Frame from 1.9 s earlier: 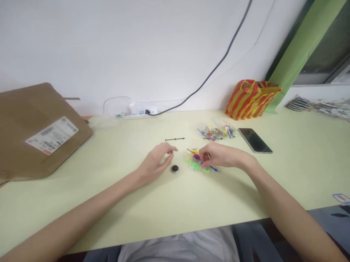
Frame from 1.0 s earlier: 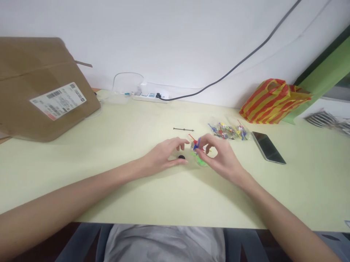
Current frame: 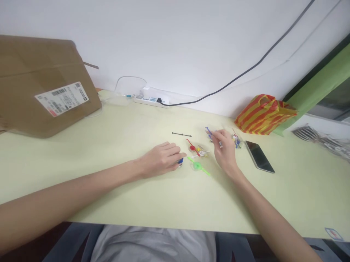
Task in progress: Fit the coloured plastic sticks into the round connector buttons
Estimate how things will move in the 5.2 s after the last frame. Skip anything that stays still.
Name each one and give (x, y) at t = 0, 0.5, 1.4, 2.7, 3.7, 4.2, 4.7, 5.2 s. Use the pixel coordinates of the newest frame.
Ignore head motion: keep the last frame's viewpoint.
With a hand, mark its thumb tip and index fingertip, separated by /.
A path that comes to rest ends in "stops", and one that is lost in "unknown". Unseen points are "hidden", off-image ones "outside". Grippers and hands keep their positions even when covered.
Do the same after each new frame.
blue round button: (180, 161) hidden hidden (169, 163) (163, 165) stops
blue plastic stick: (210, 133) (192, 131) (179, 122) (182, 131) stops
green round button: (197, 166) (197, 166) (197, 166) hidden (194, 158) (182, 155) (180, 152) (181, 157)
green plastic stick: (199, 166) (199, 166) (199, 166) hidden (190, 156) (183, 149) (180, 150) (186, 151)
left hand: (180, 160)/(184, 160) (177, 158)/(179, 160) (175, 159)/(177, 160) (173, 171)/(169, 164) (180, 166)/(174, 161) (185, 163)/(182, 158) (180, 155)/(187, 147) (182, 158)/(183, 156)
right hand: (214, 137)/(207, 134) (195, 131)/(193, 131) (181, 119)/(178, 121) (177, 165)/(177, 164) (188, 159)/(195, 161) (181, 157)/(186, 161) (184, 156)/(183, 150) (184, 154)/(187, 158)

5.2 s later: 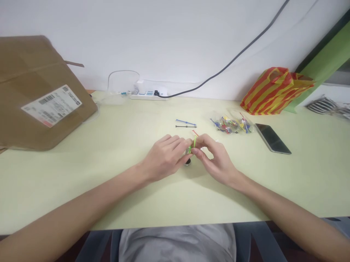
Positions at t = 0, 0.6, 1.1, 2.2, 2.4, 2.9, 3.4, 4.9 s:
green round button: (189, 151) (189, 155) (180, 145) (175, 144) (176, 144) (175, 140) (174, 136) (178, 161)
green plastic stick: (194, 145) (194, 157) (199, 133) (184, 115) (187, 117) (186, 124) (183, 126) (183, 126)
left hand: (190, 153)/(191, 151) (189, 158)/(187, 159) (180, 148)/(180, 146) (174, 146)/(174, 145) (175, 148)/(176, 147) (175, 143)/(176, 143) (175, 140)/(175, 136) (177, 162)/(180, 162)
right hand: (193, 149)/(196, 153) (190, 156)/(198, 156) (201, 135)/(199, 135) (185, 122)/(185, 120) (189, 123)/(188, 122) (186, 131)/(185, 122) (186, 126)/(183, 121) (187, 163)/(190, 159)

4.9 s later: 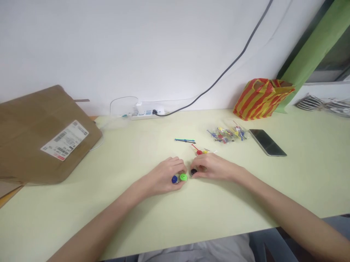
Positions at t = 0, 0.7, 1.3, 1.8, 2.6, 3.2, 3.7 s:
red round button: (199, 152) (199, 150) (196, 152) (178, 150) (182, 155) (185, 164) (178, 153)
red plastic stick: (198, 151) (200, 151) (193, 152) (180, 149) (180, 153) (189, 164) (191, 161)
left hand: (182, 179)/(185, 179) (193, 184)/(198, 171) (181, 154)/(177, 157) (180, 154)/(182, 149) (181, 159)/(181, 158) (187, 168)/(188, 166) (178, 158)/(181, 156)
right hand: (192, 178)/(194, 174) (199, 153)/(202, 151) (196, 151)/(195, 154) (177, 152)/(177, 150) (183, 157)/(181, 155) (183, 161)/(188, 164) (187, 159)/(189, 161)

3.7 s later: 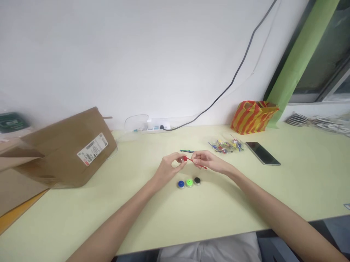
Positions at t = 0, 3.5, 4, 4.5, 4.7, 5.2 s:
red round button: (185, 158) (181, 159) (181, 158) (186, 160) (191, 161) (200, 160)
red plastic stick: (196, 162) (191, 152) stops
left hand: (185, 162)/(188, 160) (181, 160)/(182, 159) (181, 161)/(182, 160) (186, 163)/(186, 159) (193, 167)/(191, 161) (199, 169)/(196, 161)

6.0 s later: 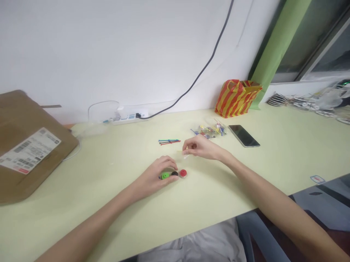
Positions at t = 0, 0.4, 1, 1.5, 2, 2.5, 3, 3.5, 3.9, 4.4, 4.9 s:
white round button: (192, 153) (192, 153) (192, 152) (184, 158) (174, 157) (164, 156) (164, 162) (167, 159) (167, 157) (168, 163) (153, 155)
white plastic stick: (188, 156) (188, 156) (189, 155) (177, 160) (168, 155) (163, 155) (163, 159) (169, 156) (170, 153) (173, 162) (182, 138)
yellow button with stick: (188, 150) (188, 150) (188, 150) (186, 150) (176, 152) stops
left hand: (178, 177)/(180, 175) (171, 164)/(173, 167) (168, 161)/(171, 165) (169, 161)/(172, 167) (171, 160)/(175, 159) (167, 157)/(171, 156) (164, 161)/(163, 154) (168, 161)/(171, 159) (166, 160)/(170, 156) (166, 164)/(170, 165) (155, 155)/(156, 155)
right hand: (182, 154)/(185, 156) (189, 149)/(188, 147) (192, 149)/(196, 150) (183, 155)/(189, 157) (178, 149)/(181, 154) (174, 158)/(162, 156) (168, 161)/(162, 159) (171, 158)/(172, 162) (171, 156)/(171, 159) (174, 160)/(179, 163) (182, 140)/(184, 140)

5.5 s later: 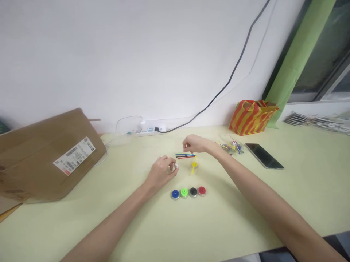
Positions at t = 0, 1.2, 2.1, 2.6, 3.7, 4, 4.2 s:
white round button: (176, 166) (177, 166) (178, 165) (178, 165) (215, 184) (212, 191) (212, 190)
left hand: (176, 167)/(176, 166) (177, 167)/(177, 166) (180, 168)/(178, 165) (182, 168)/(176, 167) (196, 187)/(200, 184) (201, 194)/(205, 191) (201, 192)/(204, 192)
right hand: (186, 151)/(188, 153) (189, 151)/(184, 150) (192, 155)/(189, 155) (183, 167)/(180, 167) (216, 187)/(217, 185) (214, 197)/(211, 192) (216, 195)/(212, 189)

